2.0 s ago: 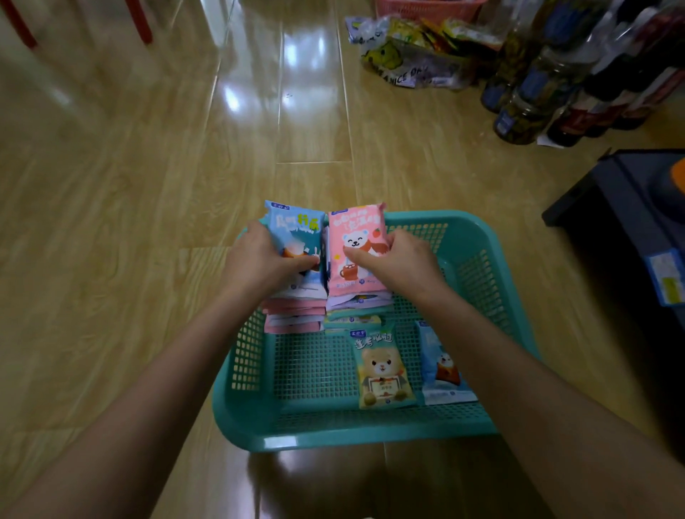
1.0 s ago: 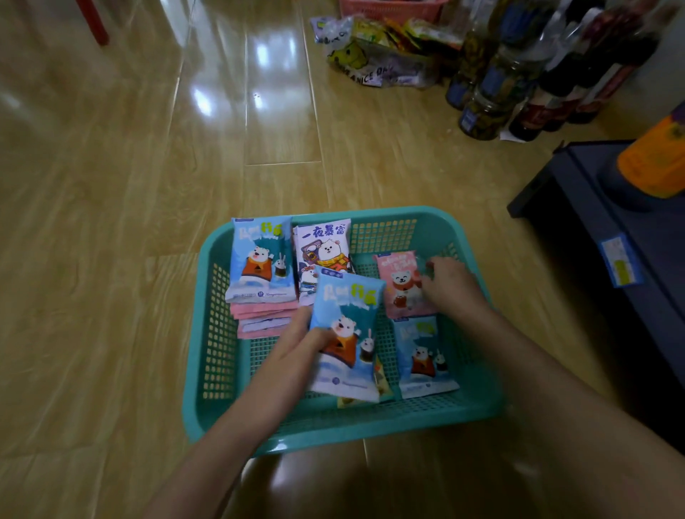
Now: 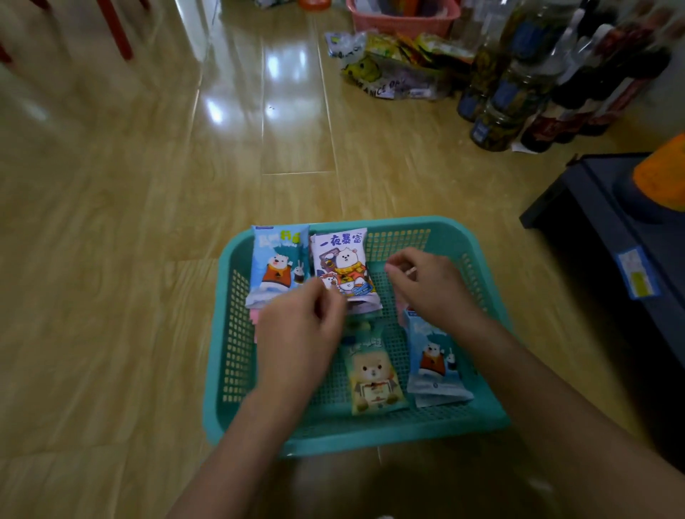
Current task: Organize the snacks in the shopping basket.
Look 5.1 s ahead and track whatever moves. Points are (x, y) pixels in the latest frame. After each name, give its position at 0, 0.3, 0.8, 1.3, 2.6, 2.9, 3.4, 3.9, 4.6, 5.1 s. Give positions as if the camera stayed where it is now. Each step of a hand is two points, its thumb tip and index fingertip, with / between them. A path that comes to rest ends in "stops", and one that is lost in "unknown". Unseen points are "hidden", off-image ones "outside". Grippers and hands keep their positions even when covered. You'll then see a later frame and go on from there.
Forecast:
blue snack packet: (278, 264) (283, 266) (282, 263) (261, 276) (387, 347) (441, 359) stops
purple snack packet: (344, 265) (337, 267) (342, 271) (398, 287) (296, 382) (296, 382) (296, 382) (296, 382) (296, 382) hidden
pink snack packet: hidden hidden hidden (294, 282) (294, 282) (294, 282) (294, 282) (285, 278) (247, 279) (201, 313)
purple snack packet: hidden hidden hidden (342, 277) (342, 277) (342, 277) (342, 277) (340, 277) (342, 303) (285, 384)
left hand: (334, 285)/(322, 314) (294, 263)/(251, 254) (295, 262)/(266, 263) (266, 273)/(268, 261) (384, 364)/(379, 345) (440, 359)/(427, 366) (418, 327)/(399, 346) (303, 277)/(259, 273) (259, 278)/(242, 263) (208, 314)/(210, 285)
right hand: (384, 263)/(386, 263) (330, 268)/(365, 268) (333, 271)/(352, 285) (398, 288)/(388, 288) (447, 328)/(434, 319) (513, 299)/(495, 291) (457, 294)/(448, 291) (332, 282)/(365, 265) (339, 311)/(350, 301) (284, 382)/(301, 392)

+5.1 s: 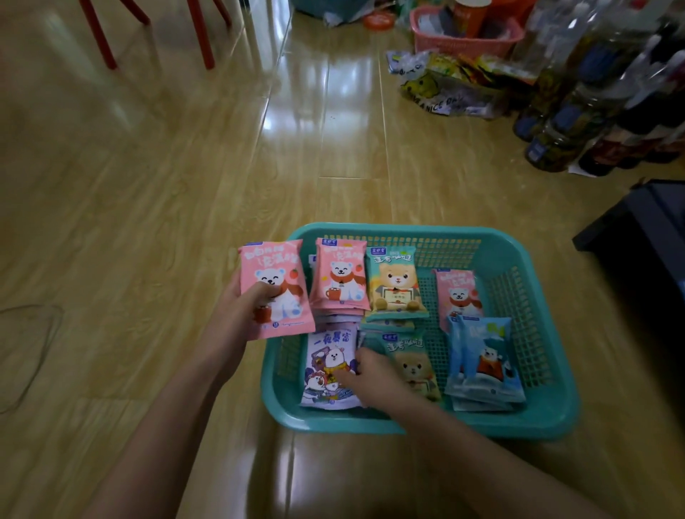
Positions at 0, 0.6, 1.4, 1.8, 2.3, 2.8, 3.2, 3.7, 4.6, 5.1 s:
pink snack packet: (274, 289) (394, 271) (471, 292) (467, 292) (467, 292) (467, 292) (467, 292) (467, 292) hidden hidden
pink snack packet: (340, 274) (340, 274) (340, 274) (340, 274) (345, 272) (343, 273) (340, 273) (385, 278) (472, 287) (472, 287)
green bear snack packet: (394, 281) (394, 281) (394, 281) (394, 281) (394, 278) (441, 343) (416, 370) (405, 368) stops
green bear snack packet: hidden hidden hidden hidden hidden (409, 283) (409, 283) (409, 283) (409, 283) (387, 282)
left hand: (280, 290)/(281, 266) (390, 270)/(391, 255) (458, 284)/(458, 282) (348, 268)/(319, 269) (347, 274)/(318, 266) (345, 277)/(321, 263) (341, 269)/(330, 269) (377, 272)/(375, 270) (385, 273)/(387, 263) (350, 285)/(318, 268)
right hand: (332, 366)/(347, 377) (444, 334)/(441, 336) (517, 293)/(512, 294) (410, 278)/(425, 277) (391, 276)/(404, 284) (441, 345)/(434, 345) (416, 364)/(418, 379) (440, 345)/(452, 346) (469, 289)/(469, 286) (374, 287)/(406, 272)

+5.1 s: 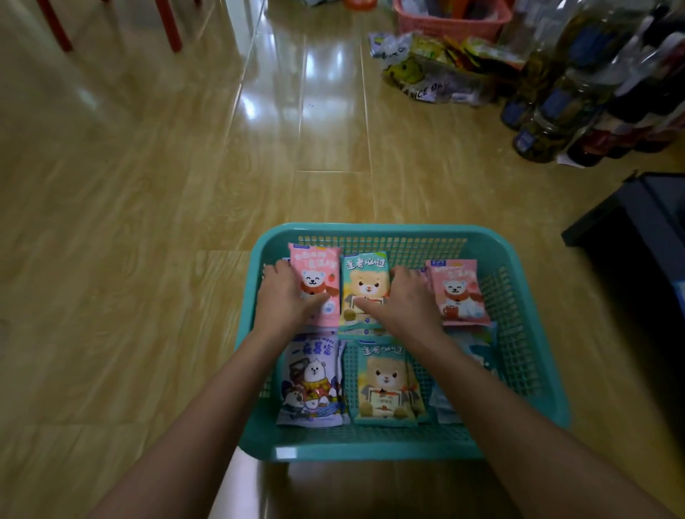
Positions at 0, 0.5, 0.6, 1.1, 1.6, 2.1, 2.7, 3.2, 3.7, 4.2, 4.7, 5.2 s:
pink snack packet: (316, 284) (310, 279) (306, 278) (316, 298) (401, 288) (469, 291) stops
green bear snack packet: (365, 291) (379, 294) (390, 313) (387, 385) (390, 393) (390, 393) (390, 393) (390, 393) (390, 393) (390, 393) hidden hidden
purple snack packet: hidden (331, 291) (331, 291) (331, 291) (331, 291) (331, 291) (331, 291) (324, 288) (303, 291) (295, 354) (308, 387) (312, 391)
green bear snack packet: hidden hidden (370, 296) (370, 296) (370, 296) (370, 296) (370, 296) (366, 297) (388, 282) (397, 363) (393, 383) (392, 383)
left hand: (327, 291)/(292, 273) (316, 279)/(298, 276) (311, 278)/(296, 277) (317, 298)/(315, 288) (388, 292)/(393, 291) (459, 289)/(439, 293) (328, 296)/(294, 282) (329, 295)/(308, 295) (317, 287)/(303, 273) (311, 352)/(302, 330) (297, 370)/(307, 368) (307, 354)/(281, 349)
right hand: (353, 294)/(388, 276) (375, 291)/(391, 310) (386, 313)/(394, 329) (382, 381)/(404, 392) (468, 332)/(465, 329) (518, 319)/(509, 310) (371, 303)/(388, 290) (361, 306)/(385, 295) (391, 283)/(403, 281) (400, 366)/(406, 353) (397, 373)/(420, 362) (391, 321)/(388, 316)

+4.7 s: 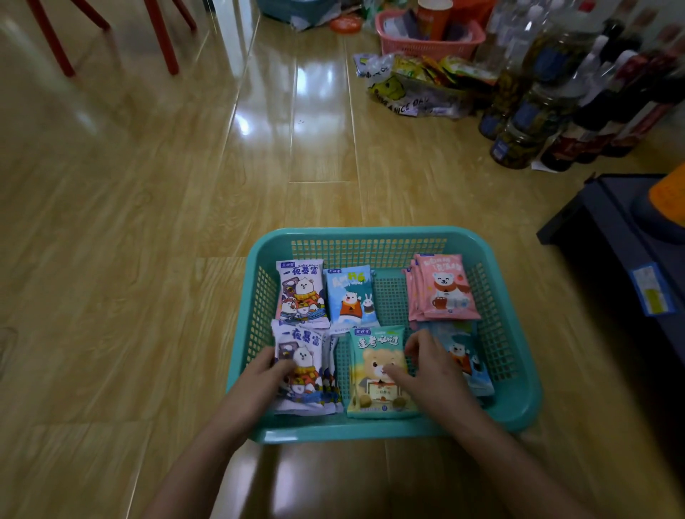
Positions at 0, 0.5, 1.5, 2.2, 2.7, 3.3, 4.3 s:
purple snack packet: (302, 292) (302, 292) (309, 273) (301, 327) (291, 368) (305, 360) (305, 360)
blue snack packet: (351, 297) (351, 297) (350, 276) (459, 370) (454, 367) (447, 360) (447, 360)
pink snack packet: hidden hidden hidden (300, 291) (300, 291) (300, 291) (303, 271)
left hand: (292, 361)/(301, 359) (301, 347)/(277, 343) (316, 276)/(297, 271) (305, 320)/(292, 308) (293, 358)/(280, 340) (301, 357)/(285, 346) (307, 296)/(289, 277)
right hand: (384, 361)/(404, 349) (377, 313)/(374, 309) (354, 282)/(368, 280) (451, 374)/(468, 356) (452, 356)/(464, 333) (408, 306)/(408, 302) (344, 297)/(363, 293)

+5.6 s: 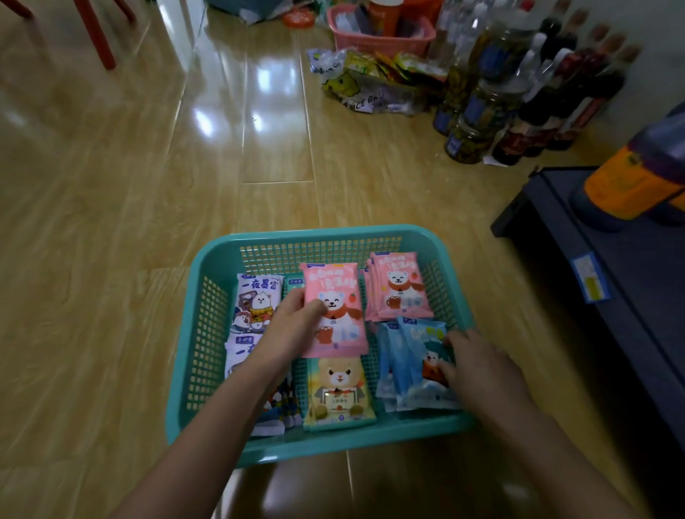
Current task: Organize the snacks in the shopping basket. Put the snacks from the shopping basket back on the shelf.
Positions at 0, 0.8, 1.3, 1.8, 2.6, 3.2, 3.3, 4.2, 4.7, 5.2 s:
teal plastic basket: (325, 340) (325, 340) (325, 340) (325, 340) (325, 340) (325, 340) (325, 340) (346, 265) hidden hidden
pink snack packet: (333, 309) (404, 281) (404, 281) (404, 281) (404, 281) (404, 281) (404, 281) (471, 200) hidden hidden
blue snack packet: (428, 363) (426, 351) (426, 351) (426, 351) (426, 351) (426, 351) (426, 351) (502, 323) hidden hidden
purple snack packet: (257, 303) (257, 303) (261, 298) (265, 299) (239, 354) (255, 379) (255, 380) (207, 321) hidden hidden
green bear snack packet: (294, 285) (294, 285) (307, 303) (308, 305) (339, 352) (335, 376) (337, 376) (352, 322) hidden hidden
left hand: (324, 304)/(328, 301) (354, 261)/(341, 274) (272, 309)/(243, 294) (273, 317)/(250, 303) (252, 358)/(234, 340) (263, 371)/(211, 323) (257, 371)/(208, 327) (134, 305)/(159, 241) unknown
right hand: (433, 346)/(441, 329) (416, 291)/(415, 289) (311, 307)/(331, 302) (307, 321)/(329, 310) (341, 355)/(351, 334) (344, 372)/(358, 347) (362, 361)/(370, 336) (546, 303)/(535, 271) unknown

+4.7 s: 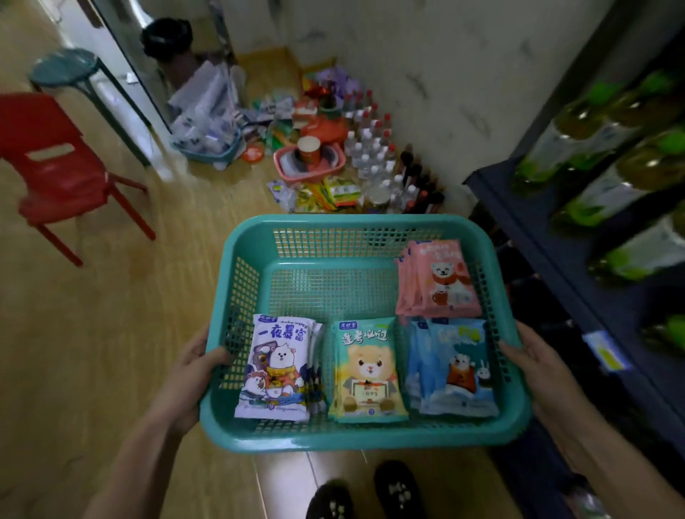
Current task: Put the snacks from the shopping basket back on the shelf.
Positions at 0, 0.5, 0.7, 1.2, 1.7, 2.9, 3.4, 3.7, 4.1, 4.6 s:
teal plastic basket: (364, 330) outside outside hidden hidden hidden outside outside outside outside
pink snack packet: (444, 277) outside hidden hidden hidden hidden outside outside outside outside
blue snack packet: (460, 367) outside hidden hidden hidden hidden outside outside outside outside
purple snack packet: (277, 367) (391, 497) outside hidden hidden outside outside outside outside outside
green bear snack packet: (367, 369) outside outside hidden hidden hidden outside outside outside outside
left hand: (230, 365)/(246, 326) (329, 422)/(389, 398) outside unknown
right hand: (497, 343)/(489, 318) outside unknown

